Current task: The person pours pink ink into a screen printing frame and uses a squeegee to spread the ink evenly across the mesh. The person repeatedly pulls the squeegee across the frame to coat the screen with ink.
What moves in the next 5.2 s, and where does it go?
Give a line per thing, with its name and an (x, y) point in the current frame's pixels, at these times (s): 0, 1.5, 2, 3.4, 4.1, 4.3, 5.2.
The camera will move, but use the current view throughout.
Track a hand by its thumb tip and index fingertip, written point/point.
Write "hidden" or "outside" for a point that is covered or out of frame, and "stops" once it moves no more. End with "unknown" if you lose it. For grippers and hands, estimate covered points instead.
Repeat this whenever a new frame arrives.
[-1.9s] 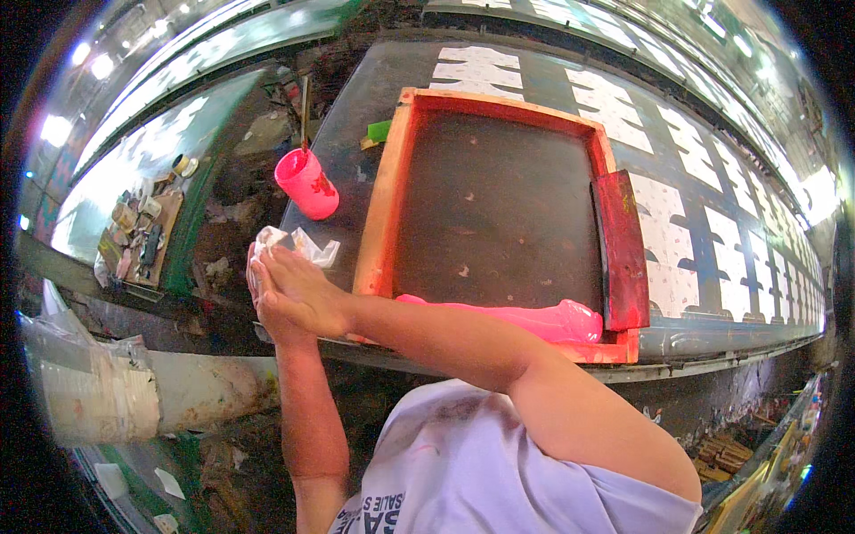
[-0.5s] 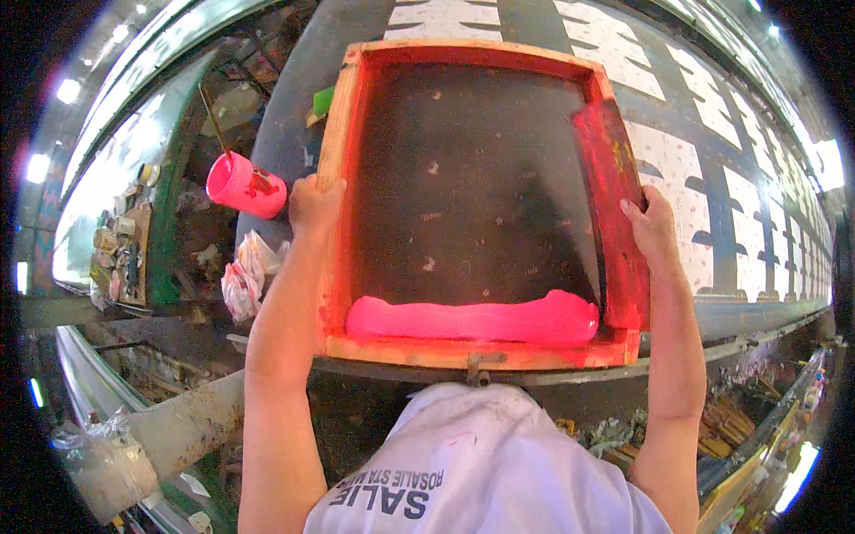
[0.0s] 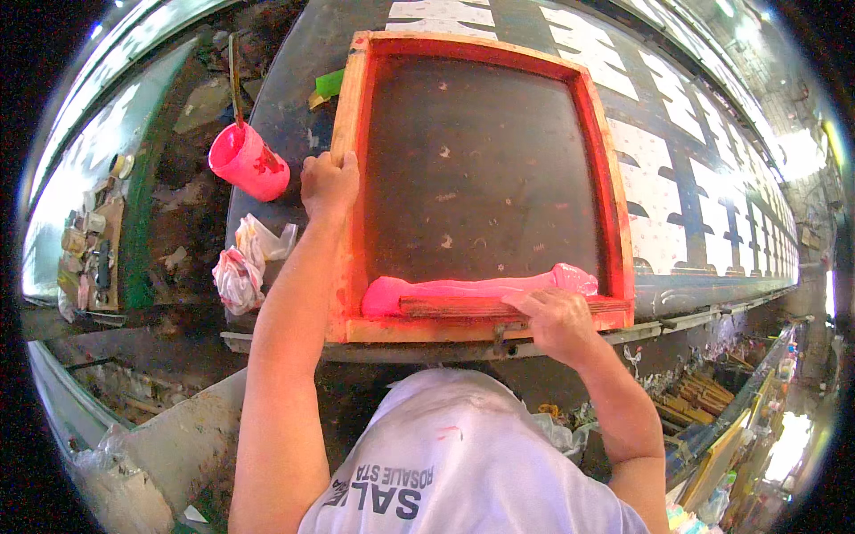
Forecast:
wooden screen printing frame: (478, 180) (482, 131) (494, 139) (544, 182) (517, 166) (553, 167) (653, 196)
red-stained wooden squeegee: (508, 306) (497, 65) (503, 84) (515, 312) stops
left hand: (350, 154)/(334, 163) (340, 176)/(324, 182) (337, 169)/(320, 176) (333, 163)/(305, 172) (326, 181)/(301, 181) (317, 175)/(300, 178) (517, 174)/(495, 171)
right hand: (529, 310)/(510, 296) (505, 67)/(487, 58) (509, 89)/(494, 79) (598, 260)/(614, 234) (611, 250)/(623, 225) (621, 246)/(632, 220) (695, 253)/(701, 237)

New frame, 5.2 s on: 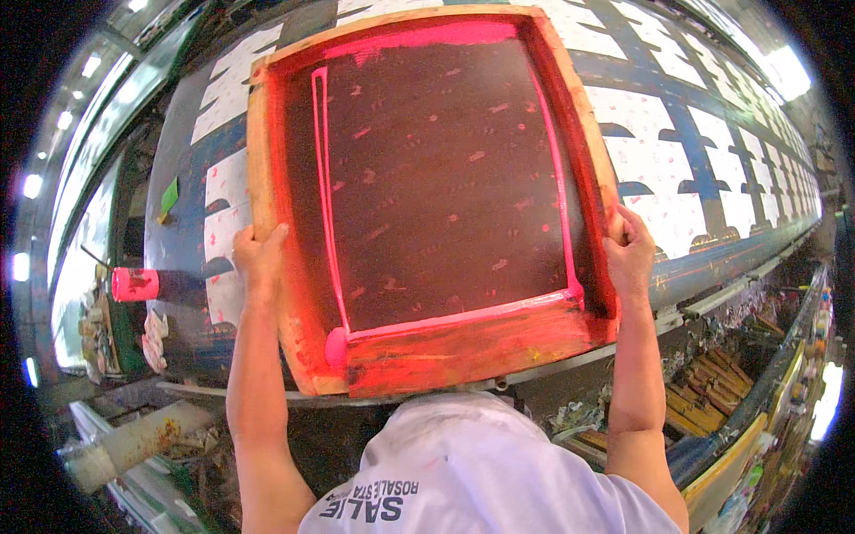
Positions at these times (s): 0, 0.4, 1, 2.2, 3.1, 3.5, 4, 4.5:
wooden screen printing frame: (434, 187) (455, 185) (451, 193) (430, 190) (420, 183) (434, 184) (455, 192) (464, 189)
red-stained wooden squeegee: (468, 348) (468, 348) (468, 348) (489, 312) (434, 59) (440, 68) (482, 227) (493, 324)
left hand: (280, 227)/(264, 232) (300, 226)/(282, 229) (308, 228)/(289, 233) (320, 215)/(303, 214) (317, 230)/(293, 221) (314, 229)/(291, 221) (314, 213)/(291, 209) (318, 205)/(293, 206)
right hand: (607, 235)/(616, 206) (620, 238)/(628, 207) (573, 310)/(567, 282) (497, 319)/(477, 301) (452, 52)/(428, 46) (453, 75)/(439, 68) (483, 234)/(467, 224) (470, 354)/(482, 325)

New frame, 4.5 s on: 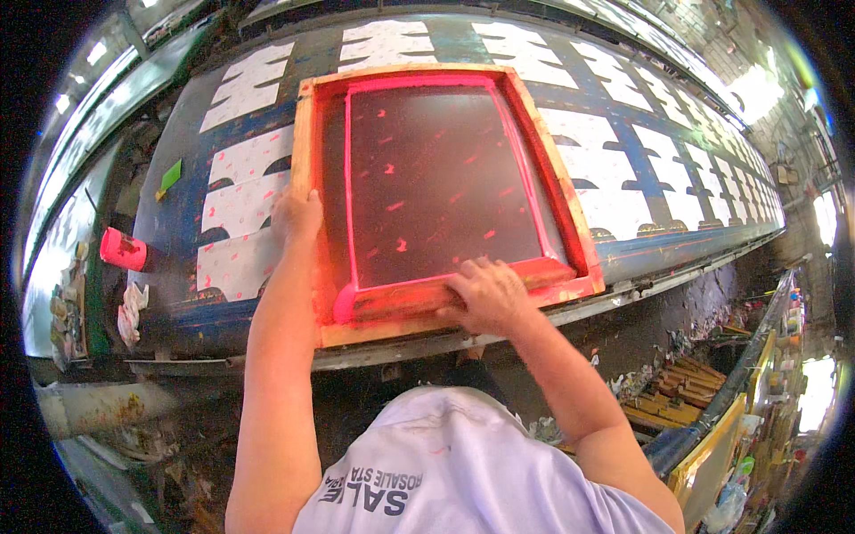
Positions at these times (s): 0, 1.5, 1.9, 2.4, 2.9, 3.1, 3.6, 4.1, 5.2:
wooden screen printing frame: (438, 187) (464, 177) (540, 164) (590, 169) (597, 175) (564, 190) (579, 180) (585, 183) (572, 171)
red-stained wooden squeegee: (465, 291) (618, 279) (618, 279) (618, 279) (618, 279) (618, 279) (623, 262) (626, 268) (558, 90)
left hand: (315, 191)/(291, 191) (298, 203)/(284, 207) (384, 172)/(367, 173) (478, 176)/(461, 178) (482, 180)/(461, 180) (481, 184)/(462, 185) (499, 176)/(476, 178) (506, 169)/(483, 176) (494, 182)/(482, 191)
right hand: (446, 311)/(456, 285) (592, 217)/(592, 191) (637, 218)/(638, 196) (664, 224)/(666, 204) (668, 223)/(671, 202) (664, 257)/(663, 235) (643, 262)/(632, 246) (642, 271)/(631, 253) (568, 90)/(555, 82)

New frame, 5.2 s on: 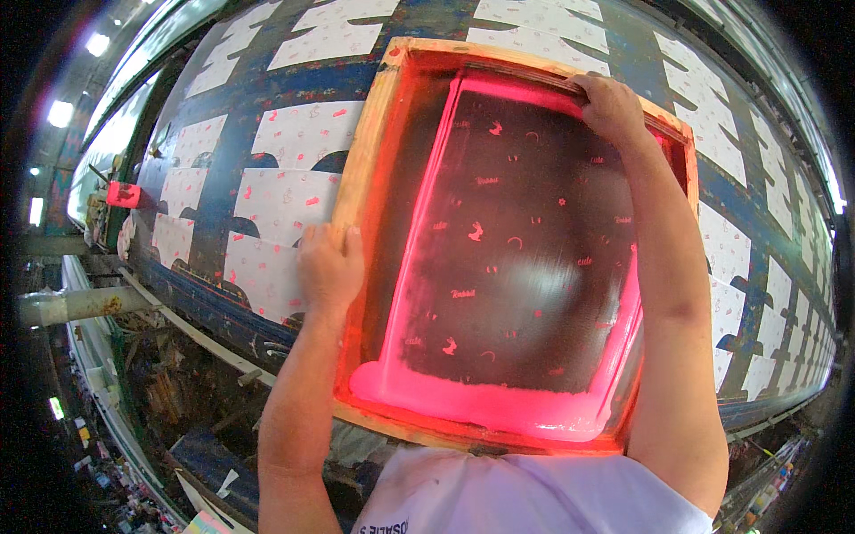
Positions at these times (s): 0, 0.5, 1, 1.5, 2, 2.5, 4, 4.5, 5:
wooden screen printing frame: (518, 238) (520, 249) (530, 271) (530, 247) (544, 270) (542, 269) (694, 311) (672, 297) (685, 312)
red-stained wooden squeegee: (574, 93) (568, 189) (511, 400) (501, 436) (506, 439) (506, 439) (506, 439) (506, 439) (666, 422)
left hand: (352, 230)/(335, 238) (355, 220)/(338, 226) (366, 213)/(344, 208) (352, 238)/(321, 237) (345, 241)/(317, 240) (337, 249)/(318, 243) (587, 318)/(563, 309) (578, 314)/(554, 301) (581, 328)/(565, 298)
right hand: (588, 97)/(569, 78) (580, 200)/(566, 184) (508, 410)/(508, 395) (497, 466)/(515, 439) (637, 373)/(664, 349) (647, 374)/(656, 360) (732, 371)/(738, 365) (724, 402)/(737, 390) (685, 442)/(687, 430)

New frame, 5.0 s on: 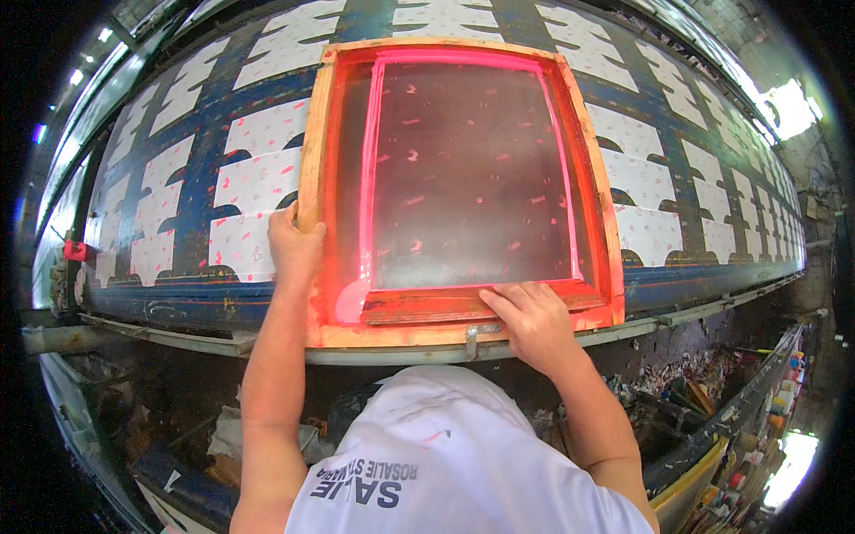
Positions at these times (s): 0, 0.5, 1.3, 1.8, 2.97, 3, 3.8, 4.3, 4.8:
wooden screen printing frame: (457, 184) (451, 185) (450, 172) (445, 160) (453, 185) (454, 181) (461, 183) (477, 179) (554, 167)
red-stained wooden squeegee: (484, 304) (482, 317) (464, 96) (460, 59) (477, 312) (475, 310) (484, 318) stops
left hand: (319, 225)/(296, 205) (326, 222)/(307, 200) (317, 233)/(298, 212) (315, 234)/(297, 215) (333, 212)/(309, 213) (333, 211)/(308, 213) (315, 223)/(288, 221) (301, 232)/(285, 225) (372, 216)/(354, 207)
right hand: (509, 318)/(491, 296) (502, 325)/(483, 301) (471, 99)/(455, 89) (473, 60)/(459, 53) (477, 326)/(480, 296) (473, 330)/(478, 298) (587, 239)/(604, 203) (603, 234)/(610, 204) (656, 227)/(661, 201)

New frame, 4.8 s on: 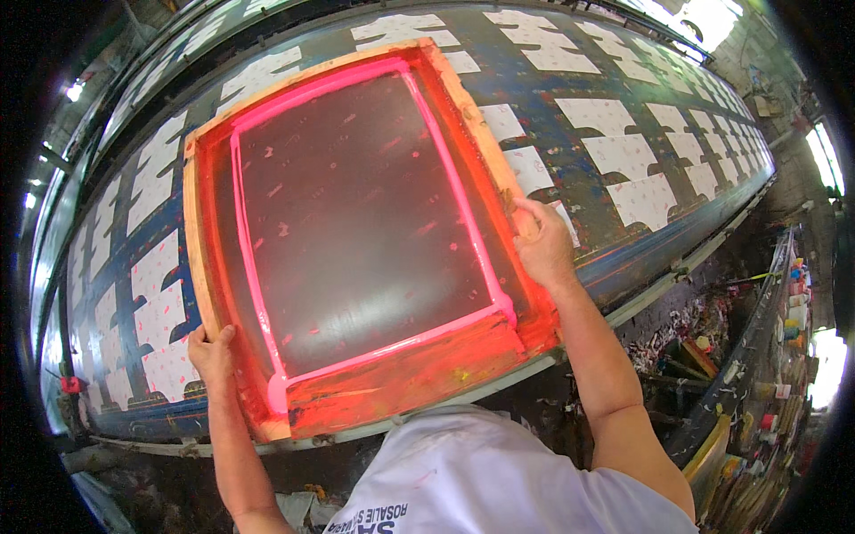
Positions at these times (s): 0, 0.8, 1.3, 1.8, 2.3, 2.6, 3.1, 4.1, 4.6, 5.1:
wooden screen printing frame: (354, 227) (465, 202) (486, 202) (475, 208) (477, 214) (475, 216) (469, 201) (463, 202) (479, 214) (482, 211)
red-stained wooden squeegee: (409, 375) (409, 375) (409, 375) (536, 329) (543, 308) (535, 315) (478, 170) (452, 108) (519, 254) (531, 310)
left hand: (230, 331)/(217, 326) (333, 302)/(312, 306) (348, 298)/(327, 301) (362, 290)/(335, 291) (362, 286)/(339, 283) (363, 287)/(341, 286) (353, 279)/(344, 297) (348, 287)/(340, 296) (355, 268)/(333, 283) (357, 271)/(330, 279)
right hand: (522, 236)/(517, 201) (599, 222)/(599, 193) (607, 230)/(608, 200) (575, 336)/(554, 321) (562, 315)/(538, 304) (551, 319)/(530, 306) (488, 171)/(466, 162) (465, 110)/(449, 107) (532, 258)/(512, 253) (532, 348)/(531, 313)

